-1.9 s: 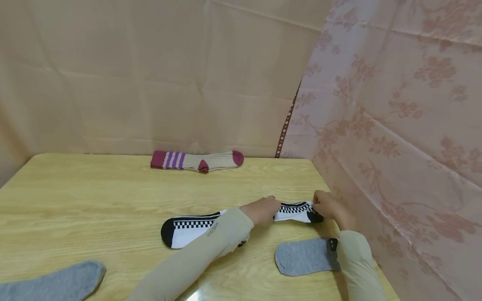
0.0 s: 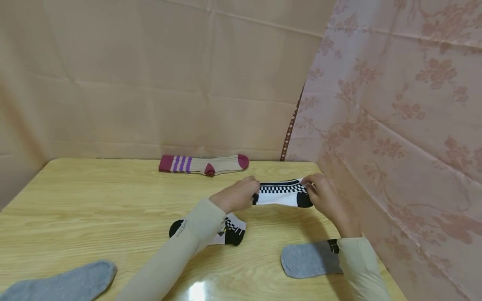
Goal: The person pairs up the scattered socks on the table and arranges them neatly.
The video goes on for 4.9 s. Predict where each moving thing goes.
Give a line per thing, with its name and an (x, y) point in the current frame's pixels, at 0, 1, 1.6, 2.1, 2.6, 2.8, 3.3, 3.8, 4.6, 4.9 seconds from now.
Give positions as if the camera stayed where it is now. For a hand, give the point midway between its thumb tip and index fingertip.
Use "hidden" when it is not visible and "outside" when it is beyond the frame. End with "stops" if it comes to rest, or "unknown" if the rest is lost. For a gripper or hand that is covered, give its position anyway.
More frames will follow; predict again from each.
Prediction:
black and white checkered ankle sock: (281, 194) (259, 198) (243, 204) (227, 207) (208, 218) (206, 222) (206, 230) stops
left hand: (253, 199) (234, 203) (215, 208) (200, 211) (180, 222) (179, 226) (182, 232) (197, 236) (197, 249) (198, 249)
right hand: (305, 184) (286, 190) (271, 196) (256, 199) (240, 208) (238, 212) (235, 219) (230, 223) (223, 244) (224, 241)

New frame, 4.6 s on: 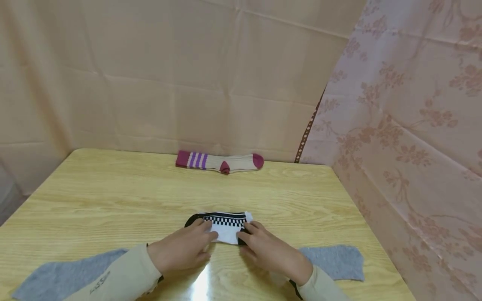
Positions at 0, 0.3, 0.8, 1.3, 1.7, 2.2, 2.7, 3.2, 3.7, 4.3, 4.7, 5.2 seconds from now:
black and white checkered ankle sock: (224, 227) (224, 227) (225, 227) (226, 222) (228, 215) (228, 208) (227, 202) (226, 196) (227, 187) (226, 182) (226, 182) (223, 183)
left hand: (214, 246) (215, 247) (215, 244) (216, 237) (218, 229) (219, 222) (220, 214) (219, 207) (219, 197) (219, 192) (218, 191) (205, 191)
right hand: (239, 242) (240, 240) (240, 238) (242, 234) (242, 227) (240, 217) (239, 210) (237, 203) (236, 195) (237, 189) (236, 189) (229, 193)

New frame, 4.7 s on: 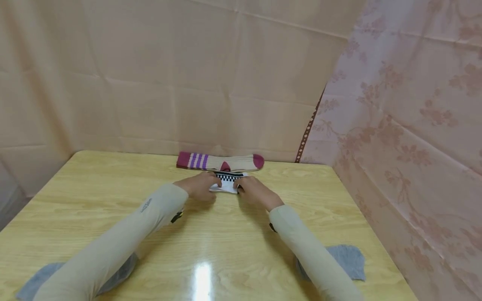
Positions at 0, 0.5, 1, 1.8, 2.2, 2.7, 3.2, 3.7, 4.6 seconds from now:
gray ankle sock: (110, 278) (110, 278) (110, 278) (110, 278) (110, 278) (69, 282) (73, 280) (81, 267) (119, 249)
left hand: (219, 192) (205, 191) (161, 211) (95, 247) (67, 268) (56, 279) (50, 276) (55, 266) (92, 247)
right hand: (236, 189) (229, 194) (198, 214) (152, 242) (133, 255) (125, 263) (134, 261) (147, 249) (174, 234)

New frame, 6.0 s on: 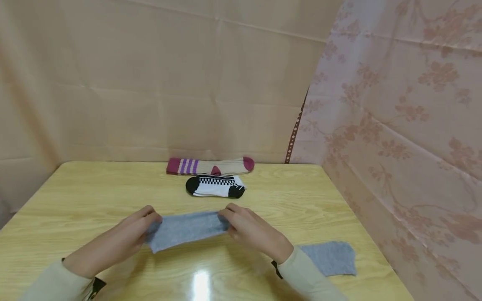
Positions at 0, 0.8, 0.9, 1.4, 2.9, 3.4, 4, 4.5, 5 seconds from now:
gray ankle sock: (185, 228) (206, 214) (206, 213) (213, 206) (213, 223) (211, 216) stops
left hand: (155, 226) (177, 212) (178, 210) (186, 203) (192, 220) (194, 216) (225, 220) (264, 239) (292, 250)
right hand: (225, 221) (243, 209) (245, 207) (250, 204) (247, 223) (249, 214) (282, 219) (319, 230) (333, 237)

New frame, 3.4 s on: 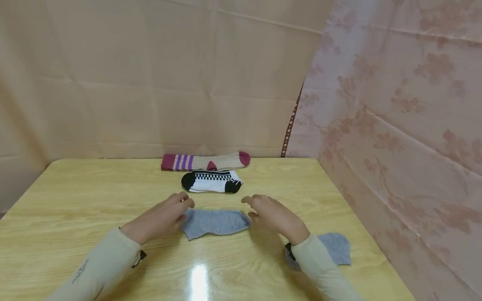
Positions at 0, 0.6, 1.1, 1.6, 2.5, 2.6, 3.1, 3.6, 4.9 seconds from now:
gray ankle sock: (332, 247) (332, 247) (332, 247) (332, 247) (312, 245) (311, 243) (304, 231) (293, 221) (266, 206)
left hand: (191, 213) (223, 217) (262, 234) (290, 244) (294, 243) (293, 242) (279, 226) (264, 218) (236, 204)
right hand: (246, 209) (279, 214) (316, 224) (330, 230) (328, 232) (329, 232) (327, 228) (320, 218) (295, 202)

